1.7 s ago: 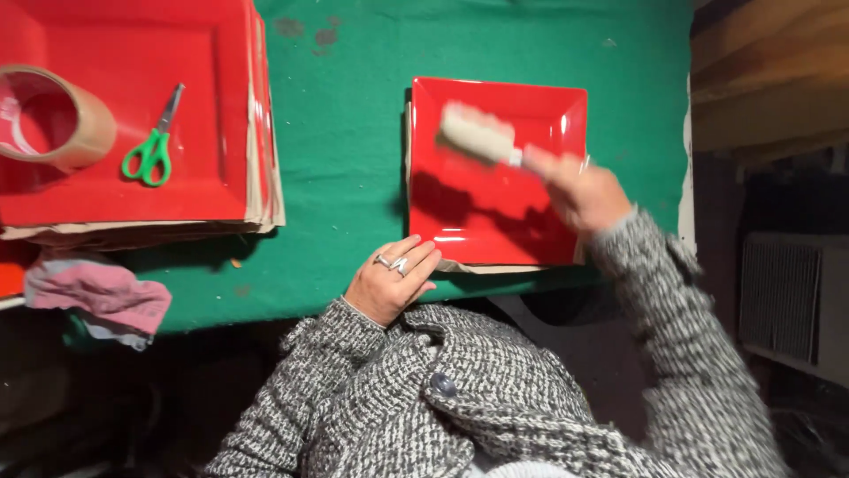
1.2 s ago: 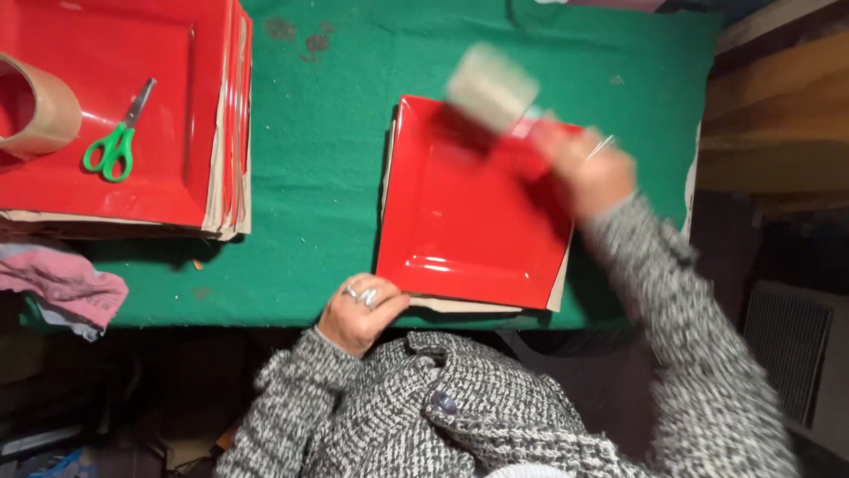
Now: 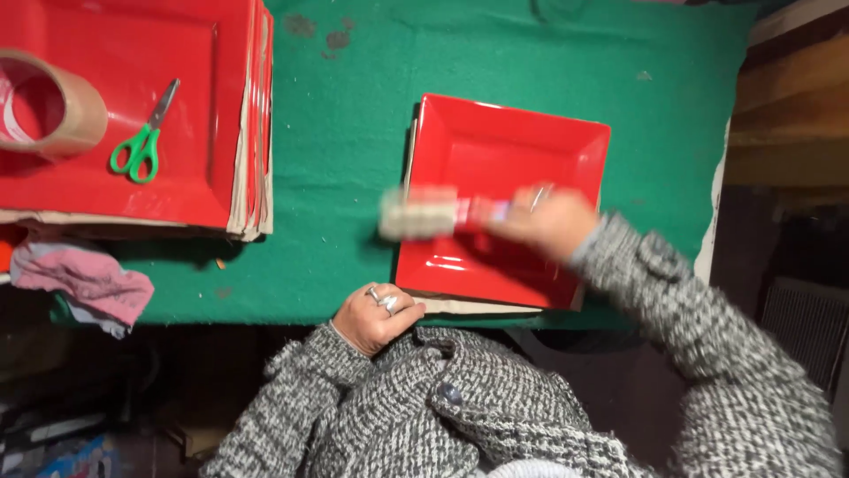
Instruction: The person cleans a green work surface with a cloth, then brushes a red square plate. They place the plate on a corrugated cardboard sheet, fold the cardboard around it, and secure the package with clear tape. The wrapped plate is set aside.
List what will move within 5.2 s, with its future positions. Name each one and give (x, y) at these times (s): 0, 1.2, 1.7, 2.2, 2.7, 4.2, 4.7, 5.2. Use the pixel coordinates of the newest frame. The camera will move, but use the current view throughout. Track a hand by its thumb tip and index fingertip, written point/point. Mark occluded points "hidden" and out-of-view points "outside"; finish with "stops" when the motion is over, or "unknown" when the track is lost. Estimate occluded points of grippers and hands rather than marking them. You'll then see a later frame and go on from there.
sponge brush with blue handle: (464, 212) (606, 242) (639, 249) (487, 283) (612, 328) (644, 184) (641, 156) (658, 153)
right hand: (536, 203)/(498, 191) (635, 276)/(604, 253) (665, 289)/(637, 253) (544, 313)/(508, 283) (659, 371)/(621, 328) (631, 228)/(611, 198) (645, 195)/(648, 154) (660, 189)/(676, 155)

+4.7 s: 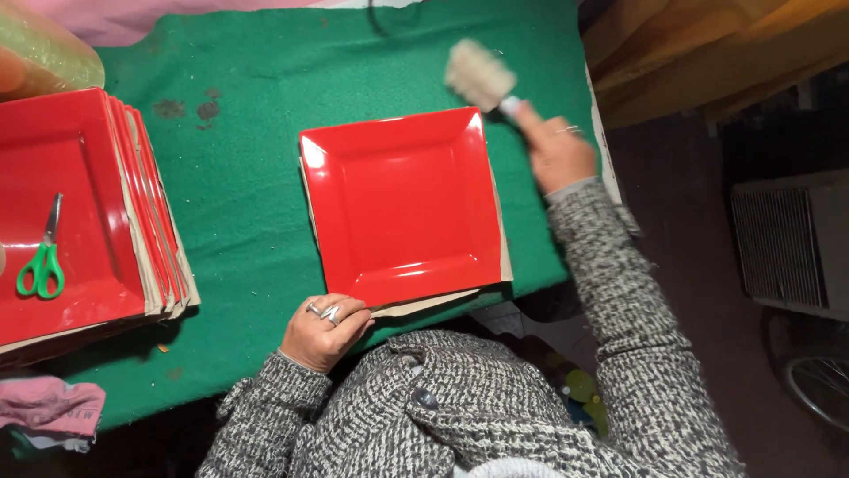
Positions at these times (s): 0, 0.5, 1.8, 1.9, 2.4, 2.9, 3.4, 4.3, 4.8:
sponge brush with blue handle: (508, 106) (525, 99) (481, 131) stops
red square plate: (403, 207) (403, 207) (403, 207) (403, 207) (403, 207) (396, 200) (388, 187) (381, 195) (357, 167)
corrugated cardboard sheet: (407, 215) (407, 215) (407, 215) (407, 215) (407, 215) (402, 203) (397, 186) (397, 182) (382, 114)
left hand: (371, 321)/(366, 315) (370, 318)/(367, 313) (373, 317)/(369, 310) (373, 317)/(368, 310) (370, 314)/(359, 300) (319, 229)/(312, 217) (312, 203)/(322, 203) (318, 206)/(325, 202) (263, 192)/(259, 174)
right hand: (541, 141)/(527, 103) (554, 131)/(553, 96) (560, 27)/(559, 30) (608, 38)/(606, 37) (691, 143)/(704, 141) (494, 183)/(496, 181) (460, 167)/(460, 163) (459, 164)/(457, 161) (469, 161)/(466, 128)

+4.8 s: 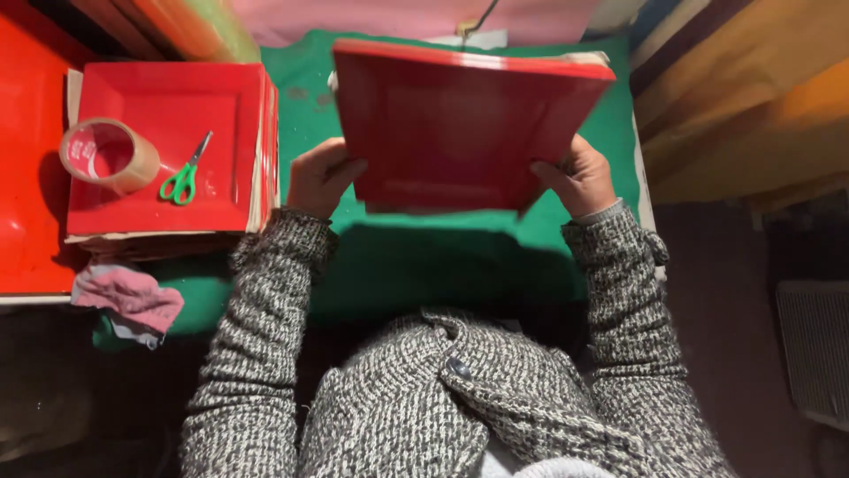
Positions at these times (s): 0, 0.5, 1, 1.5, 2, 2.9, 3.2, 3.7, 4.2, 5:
red square plate: (464, 129) (430, 191) (420, 184) (397, 164) stops
corrugated cardboard sheet: (467, 122) (431, 187) (427, 198) (431, 202) (428, 193) (435, 212) (428, 212) (430, 225) (435, 229) (425, 222)
left hand: (362, 165)/(362, 150) (344, 196)/(344, 198) (350, 213)/(349, 219) (351, 230)/(356, 227) (362, 218)/(340, 198) (332, 179)/(335, 171) (342, 197)/(341, 191) (357, 217)/(361, 195) (355, 212)/(360, 194) (349, 193)/(330, 180)
right hand: (535, 168)/(536, 140) (506, 182)/(501, 175) (500, 200)/(500, 195) (522, 189)/(519, 177) (504, 198)/(516, 166) (519, 213)/(515, 171) (522, 175)/(517, 178) (527, 184)/(515, 184) (536, 187)/(533, 181) (510, 164)/(532, 163)

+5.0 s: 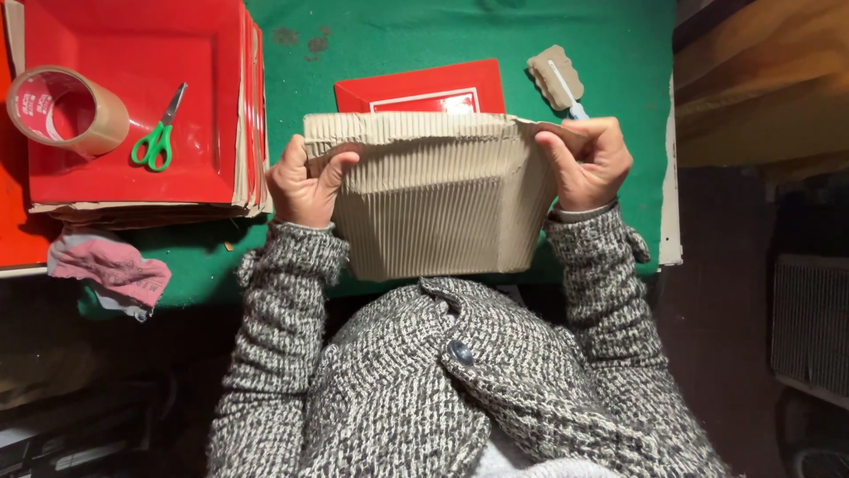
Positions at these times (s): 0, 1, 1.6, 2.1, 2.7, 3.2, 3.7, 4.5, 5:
corrugated cardboard sheet: (438, 194) (434, 195) (423, 190) (425, 193) (432, 142) (436, 145) (436, 147) (439, 139) (424, 140)
left hand: (355, 158)/(333, 142) (368, 191)/(353, 165) (357, 180)/(337, 165) (365, 221)/(359, 209) (371, 225)/(367, 218) (365, 221)/(357, 248) (366, 210)/(348, 238) (463, 201)/(440, 127) (462, 204)/(440, 132)
right hand: (537, 134)/(563, 134) (497, 185)/(502, 161) (490, 183)/(500, 153) (493, 203)/(493, 192) (511, 195)/(512, 179) (519, 194)/(528, 188) (519, 175)/(540, 148) (521, 183)/(528, 151) (416, 159)/(417, 105)

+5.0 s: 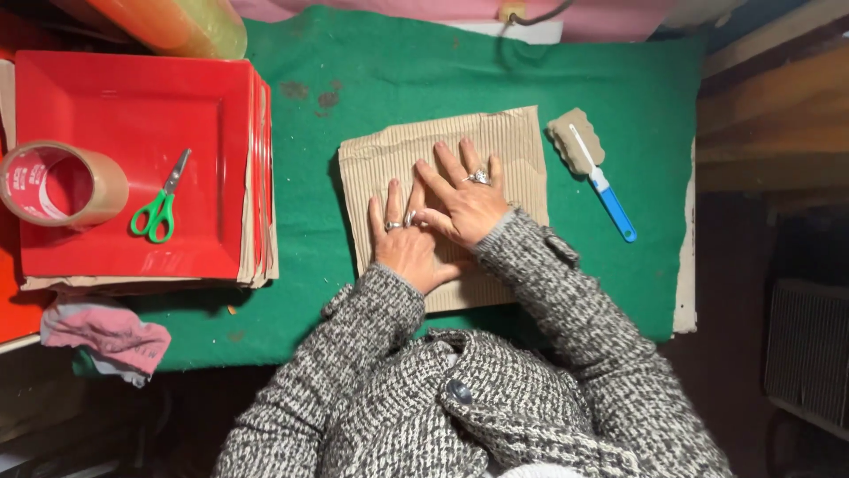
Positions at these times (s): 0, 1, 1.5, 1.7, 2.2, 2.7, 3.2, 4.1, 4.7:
left hand: (468, 267)/(446, 194) (431, 195)/(412, 154) (427, 190)/(414, 156) (426, 190)/(410, 151) (451, 247)/(431, 178) (453, 256)/(431, 179) (429, 289)/(429, 181) (403, 292)/(415, 196) (424, 277)/(410, 194)
right hand: (422, 222)/(423, 167) (435, 197)/(439, 156) (433, 197)/(460, 147) (432, 199)/(464, 144) (443, 179)/(471, 133) (448, 229)/(466, 170) (454, 288)/(458, 197) (489, 265)/(478, 211) (451, 267)/(475, 227)

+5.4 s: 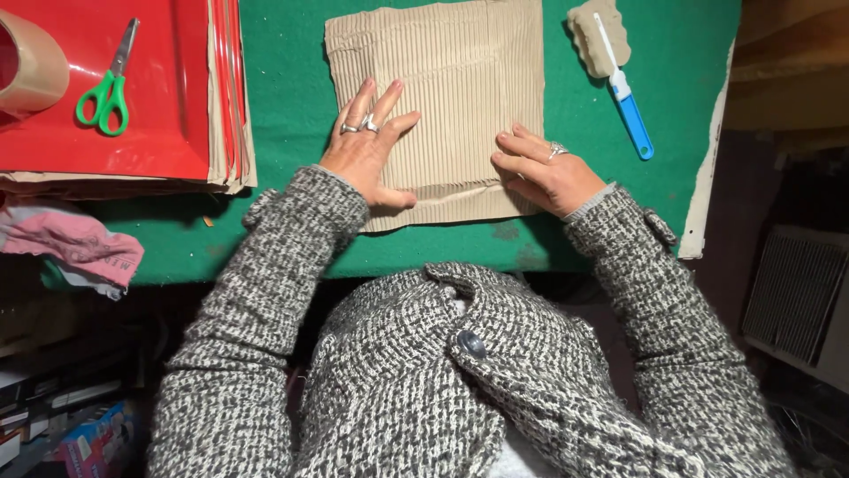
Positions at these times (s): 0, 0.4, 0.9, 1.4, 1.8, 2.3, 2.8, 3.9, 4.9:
corrugated cardboard sheet: (439, 114) (439, 114) (451, 117) (443, 135) stops
left hand: (408, 206)/(415, 114) (413, 196)/(412, 113) (474, 183)/(463, 103) (474, 190)/(463, 116) (471, 187)/(458, 111) (458, 97)/(444, 54) (420, 87)/(412, 56) (417, 103)/(403, 62) (445, 204)/(432, 125)
right hand: (515, 184)/(499, 155) (521, 185)/(498, 154) (505, 184)/(516, 128) (466, 113)/(498, 62) (468, 89)/(481, 46) (467, 93)/(476, 52) (467, 98)/(483, 50) (477, 88)/(530, 27) (439, 222)/(449, 131)

